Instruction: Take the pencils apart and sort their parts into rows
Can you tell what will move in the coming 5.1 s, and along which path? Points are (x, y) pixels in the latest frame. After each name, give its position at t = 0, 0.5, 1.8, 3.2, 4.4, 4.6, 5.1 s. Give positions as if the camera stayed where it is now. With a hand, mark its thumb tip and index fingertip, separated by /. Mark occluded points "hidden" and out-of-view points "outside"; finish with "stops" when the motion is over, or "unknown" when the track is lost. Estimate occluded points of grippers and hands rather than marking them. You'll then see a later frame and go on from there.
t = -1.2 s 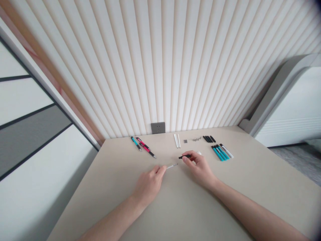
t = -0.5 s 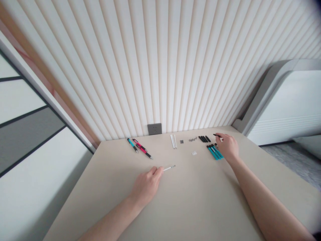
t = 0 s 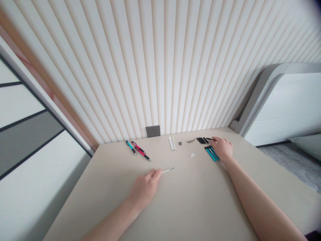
right hand: (213, 140)/(213, 138) (212, 140)/(210, 138) (188, 147)/(187, 149) (184, 148)/(184, 148) (184, 147)/(182, 149) (183, 147)/(183, 150) (184, 146)/(185, 149)

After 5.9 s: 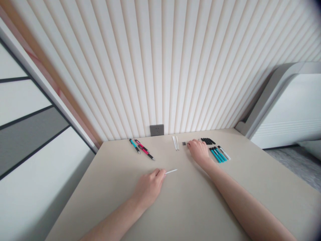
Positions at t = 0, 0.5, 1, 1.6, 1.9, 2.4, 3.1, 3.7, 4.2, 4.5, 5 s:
white inner pencil tube: (170, 172) (170, 172) (170, 172) (164, 162) (172, 144) (173, 145) (174, 144) stops
left hand: (163, 175)/(164, 178) (163, 175)/(164, 178) (163, 175)/(163, 177) (158, 169)/(158, 159) (159, 171)/(162, 159) (161, 173)/(164, 162) (161, 173)/(164, 161) (160, 173)/(165, 163) stops
right hand: (190, 144)/(190, 148) (191, 144)/(186, 143) (188, 145)/(182, 145) (172, 159)/(171, 159) (179, 148)/(180, 154) (175, 154)/(176, 157) (175, 153)/(173, 156) (175, 150)/(174, 148) (174, 151)/(174, 148) stops

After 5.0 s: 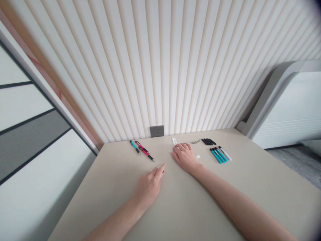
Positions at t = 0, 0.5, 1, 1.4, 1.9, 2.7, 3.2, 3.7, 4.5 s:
left hand: (161, 174)/(165, 166) (161, 174)/(165, 166) (161, 174)/(165, 166) (161, 174)/(165, 166) (161, 174)/(165, 167) (161, 174)/(165, 167) (161, 175)/(165, 167) (161, 175)/(165, 167) (162, 183)/(167, 180)
right hand: (173, 152)/(173, 151) (174, 151)/(174, 149) (175, 151)/(175, 152) (175, 151)/(174, 152) (174, 151)/(174, 152) (175, 151)/(174, 152) (175, 151)/(174, 152) (174, 151)/(174, 151) (169, 182)/(165, 173)

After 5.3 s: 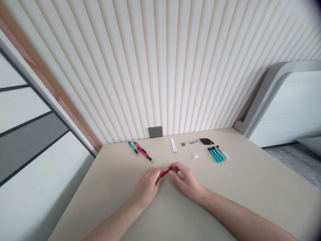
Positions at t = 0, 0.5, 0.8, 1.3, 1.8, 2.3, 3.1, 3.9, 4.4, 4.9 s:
red pencil barrel: (166, 172) (171, 167) (181, 155) (232, 149) (230, 150) (226, 150) (223, 152) stops
left hand: (164, 176)/(165, 176) (165, 176)/(165, 178) (164, 176)/(166, 178) (165, 176)/(166, 179) (165, 177)/(166, 179) (164, 176)/(166, 179) (165, 177)/(166, 179) (165, 176)/(166, 179) (165, 177)/(166, 179) (168, 180)/(166, 184)
right hand: (171, 172)/(169, 170) (175, 167)/(173, 165) (181, 157)/(177, 153) (229, 147)/(229, 149) (230, 149)/(228, 148) (227, 148)/(226, 147) (224, 149)/(221, 149) (222, 149)/(219, 150) (222, 149)/(219, 148) (177, 176)/(171, 173)

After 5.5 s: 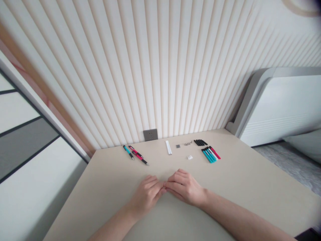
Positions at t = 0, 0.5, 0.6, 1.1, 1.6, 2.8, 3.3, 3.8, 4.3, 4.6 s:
small white pencil end piece: (164, 179) (165, 178) (169, 174) hidden hidden hidden hidden hidden hidden hidden
red mechanical pencil with black grip: (140, 158) (140, 158) (140, 158) (140, 158) (141, 159) (147, 169) (156, 178) (157, 183) stops
left hand: (165, 189)/(164, 193) (163, 187)/(168, 184) (163, 187)/(169, 181) (160, 186)/(162, 187) (142, 174)/(148, 164) (151, 174)/(156, 174) (158, 180)/(158, 182) (159, 184)/(158, 188) (159, 183)/(159, 184) (160, 184)/(160, 184)
right hand: (168, 189)/(164, 187) (171, 182)/(166, 181) (174, 176)/(170, 175) (197, 156)/(194, 157) (196, 157)/(192, 155) (159, 179)/(156, 173) (165, 177)/(162, 180) (164, 182)/(169, 188) (164, 183)/(163, 181) (165, 181)/(169, 184)

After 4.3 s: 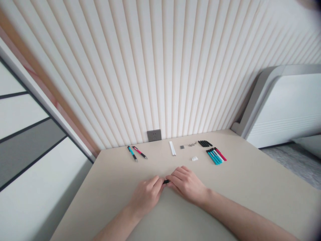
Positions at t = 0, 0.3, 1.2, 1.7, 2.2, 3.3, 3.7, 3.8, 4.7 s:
silver pencil tip cone: hidden hidden hidden hidden (170, 179) (196, 146) (197, 144) (197, 144) hidden
right hand: (168, 185)/(168, 182) (169, 182)/(173, 185) (169, 181)/(169, 183) (170, 180)/(172, 185) (172, 179)/(169, 179) (198, 147)/(195, 147) (201, 146)/(197, 143) stops

